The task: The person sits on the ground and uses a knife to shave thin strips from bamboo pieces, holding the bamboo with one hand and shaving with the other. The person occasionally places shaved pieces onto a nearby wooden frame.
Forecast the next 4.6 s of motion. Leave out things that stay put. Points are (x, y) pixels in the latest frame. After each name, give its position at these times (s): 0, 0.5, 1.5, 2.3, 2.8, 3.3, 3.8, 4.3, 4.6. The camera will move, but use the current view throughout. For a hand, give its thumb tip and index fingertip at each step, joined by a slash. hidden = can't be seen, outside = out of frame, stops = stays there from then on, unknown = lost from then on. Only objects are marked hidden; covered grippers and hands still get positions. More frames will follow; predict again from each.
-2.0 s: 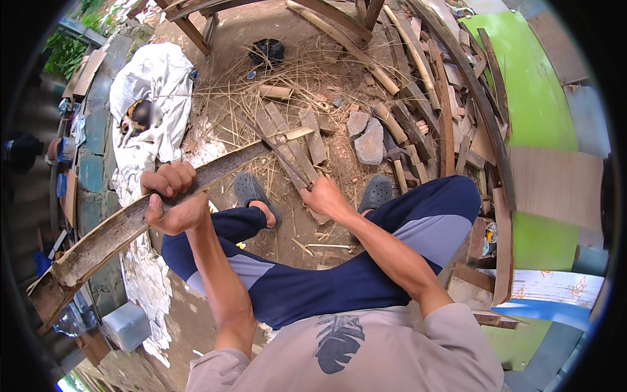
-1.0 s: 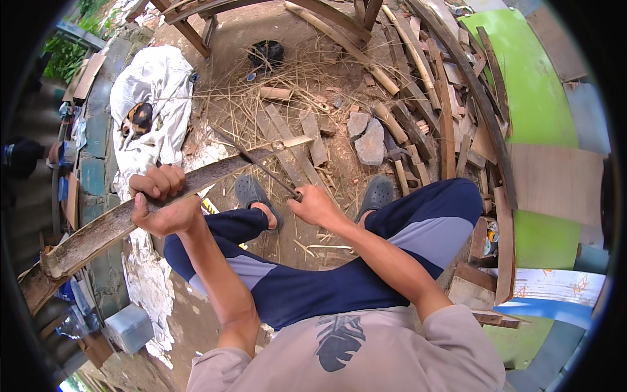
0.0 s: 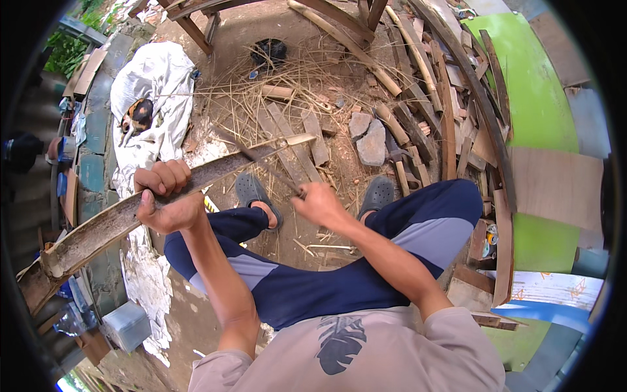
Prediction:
long split bamboo piece: (197, 177) (199, 174) (211, 158) (207, 163) (213, 160) (214, 156) (210, 158) (210, 156) (206, 160)
long knife: (262, 164) (256, 166) (304, 158) (260, 162) (249, 157) (303, 153) (302, 147) (308, 149) (256, 157)
left hand: (146, 197)/(161, 192) (144, 190)/(157, 188) (151, 162)/(173, 157) (156, 158)/(173, 172) (161, 158)/(175, 168) (160, 156)/(174, 166) (163, 155)/(178, 167) (156, 154)/(170, 165) (154, 158)/(168, 167)
right hand: (297, 200)/(306, 202) (297, 195)/(303, 195) (309, 185)/(316, 183) (299, 198)/(305, 196) (299, 194)/(306, 192) (314, 187)/(319, 187) (321, 183)/(326, 182) (320, 183)/(326, 184) (303, 192)/(307, 188)

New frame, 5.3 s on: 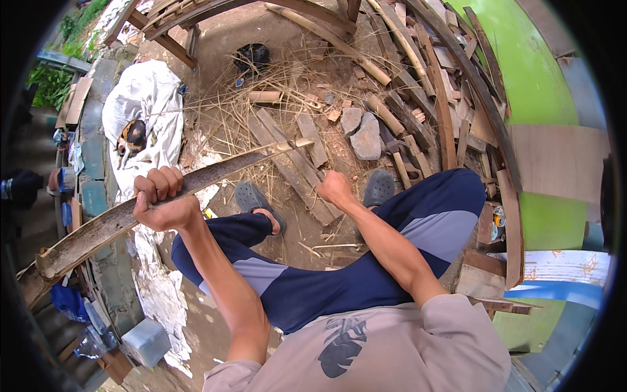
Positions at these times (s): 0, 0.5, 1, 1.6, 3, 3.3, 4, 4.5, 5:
long split bamboo piece: (190, 182) (188, 174) (186, 170) (191, 160) (188, 185) (188, 188) (194, 181) (191, 180) (191, 185)
long knife: (302, 157) (302, 153) (289, 150) (326, 160) (269, 165) (233, 184) (269, 170) (272, 163) (247, 172)
left hand: (139, 195)/(153, 199) (136, 181)/(148, 189) (135, 176)/(147, 182) (134, 172)/(146, 178) (138, 204)/(150, 205) (138, 206)/(150, 209) (141, 196)/(154, 200) (138, 192)/(152, 196) (140, 199)/(153, 202)
right hand: (319, 185)/(324, 183) (321, 179)/(326, 178) (318, 181)/(322, 180) (338, 184)/(342, 189) (292, 200)/(301, 197) (287, 210)/(294, 203) (297, 210)/(306, 206) (302, 199)/(310, 195) (292, 204)/(299, 199)

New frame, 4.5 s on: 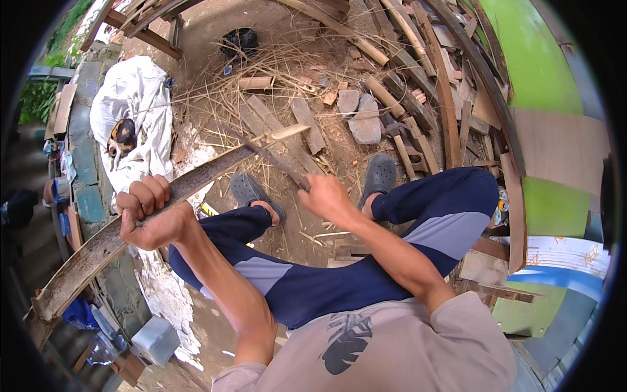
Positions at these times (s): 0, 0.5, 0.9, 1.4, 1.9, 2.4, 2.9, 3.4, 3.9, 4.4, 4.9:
long split bamboo piece: (178, 189) (179, 194) (177, 194) (172, 192) (170, 182) (169, 176) (168, 182) (171, 188) (172, 191) (173, 184) (172, 167)
long knife: (266, 155) (240, 167) (263, 154) (260, 153) (255, 152) (268, 147) (277, 147) (245, 155) (226, 170) (290, 142) (313, 137)
left hand: (123, 210)/(139, 211) (127, 217)/(141, 216) (128, 215)/(142, 216) (123, 211)/(138, 213) (118, 202)/(132, 204) (114, 193)/(129, 198) (114, 200)/(128, 204) (119, 207)/(133, 211) (123, 211)/(135, 212) (122, 208)/(135, 209) (116, 189)/(129, 191)
right hand: (300, 192)/(309, 187) (290, 198)/(297, 191) (296, 188)/(302, 182) (300, 182)/(304, 177) (298, 180)/(305, 175) (298, 176)/(305, 174) (301, 180)/(309, 178) (290, 188)/(295, 183) (289, 188)/(295, 180) (315, 177)/(318, 173) (329, 164)/(334, 163)

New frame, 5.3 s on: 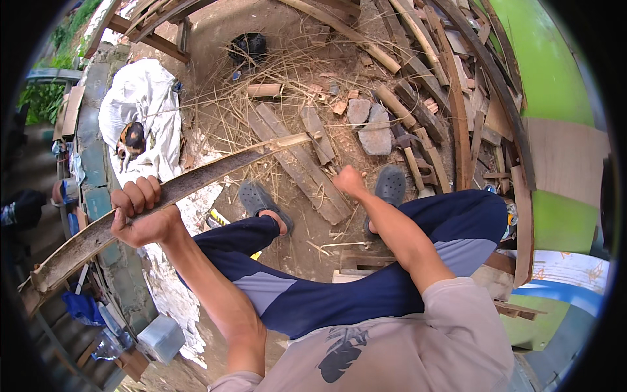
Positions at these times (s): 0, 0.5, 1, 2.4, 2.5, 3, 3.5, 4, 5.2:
long knife: (319, 151) (328, 147) (329, 152) (318, 151) (295, 151) (283, 152) (294, 148) (270, 158) (291, 157)
right hand: (331, 177)/(336, 177) (344, 172)/(350, 170) (340, 176)/(345, 176) (336, 179)/(342, 181) (322, 184)/(328, 186) (316, 185)/(322, 184) (316, 181)/(322, 182) (313, 183)/(319, 182) (330, 181)/(334, 180)

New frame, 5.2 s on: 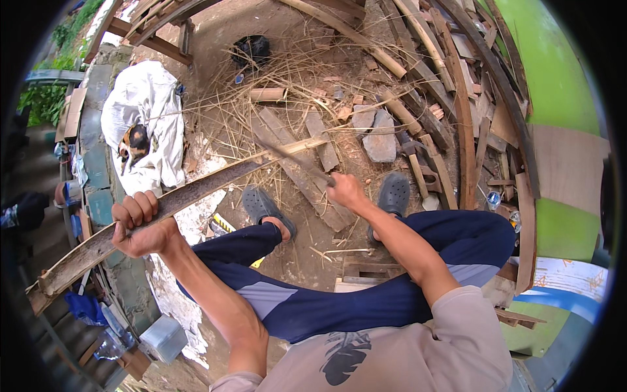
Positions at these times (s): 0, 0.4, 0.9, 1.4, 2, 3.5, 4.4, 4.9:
long split bamboo piece: (167, 204) (168, 206) (169, 205) (171, 206) (172, 200) (169, 219) stops
long knife: (297, 162) (275, 163) (297, 158) (308, 158) (329, 156) (306, 168) (277, 177) (305, 164)
left hand: (118, 222)/(130, 223) (118, 226)/(130, 226) (119, 226)/(130, 226) (121, 228)/(132, 227) (117, 226)/(131, 224) (118, 261)/(122, 211) (116, 279)/(136, 234) (113, 276)/(134, 235)
right hand: (336, 188)/(340, 187) (326, 188)/(330, 184) (339, 186)/(342, 183) (333, 188)/(335, 186) (342, 187)/(347, 187) (337, 196)/(349, 185) (317, 211)/(324, 206) (326, 194)/(332, 192)

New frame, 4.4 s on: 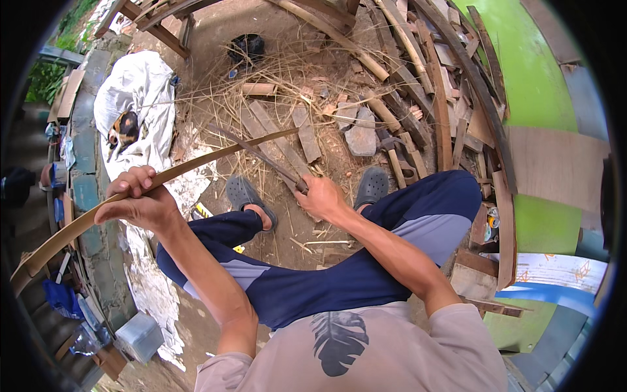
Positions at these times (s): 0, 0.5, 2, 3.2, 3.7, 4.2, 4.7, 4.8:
long split bamboo piece: (163, 177) (160, 176) (154, 172) (149, 179) stops
long knife: (265, 158) (291, 149) (294, 144) (278, 142) (297, 142) (305, 148) (284, 148) (262, 147)
left hand: (99, 228)/(128, 185) (97, 226)/(125, 187) (89, 218)/(119, 180) (87, 218)/(115, 189) (86, 213)/(112, 188) (85, 210)/(111, 184) (87, 216)/(113, 191) (87, 216)/(113, 190)
right hand: (300, 192)/(307, 188) (309, 179)/(315, 178) (311, 170)/(317, 170) (304, 172)/(310, 173) (319, 170)/(323, 168) (323, 173)/(326, 172) (305, 172)/(308, 173) (297, 172)/(300, 172)

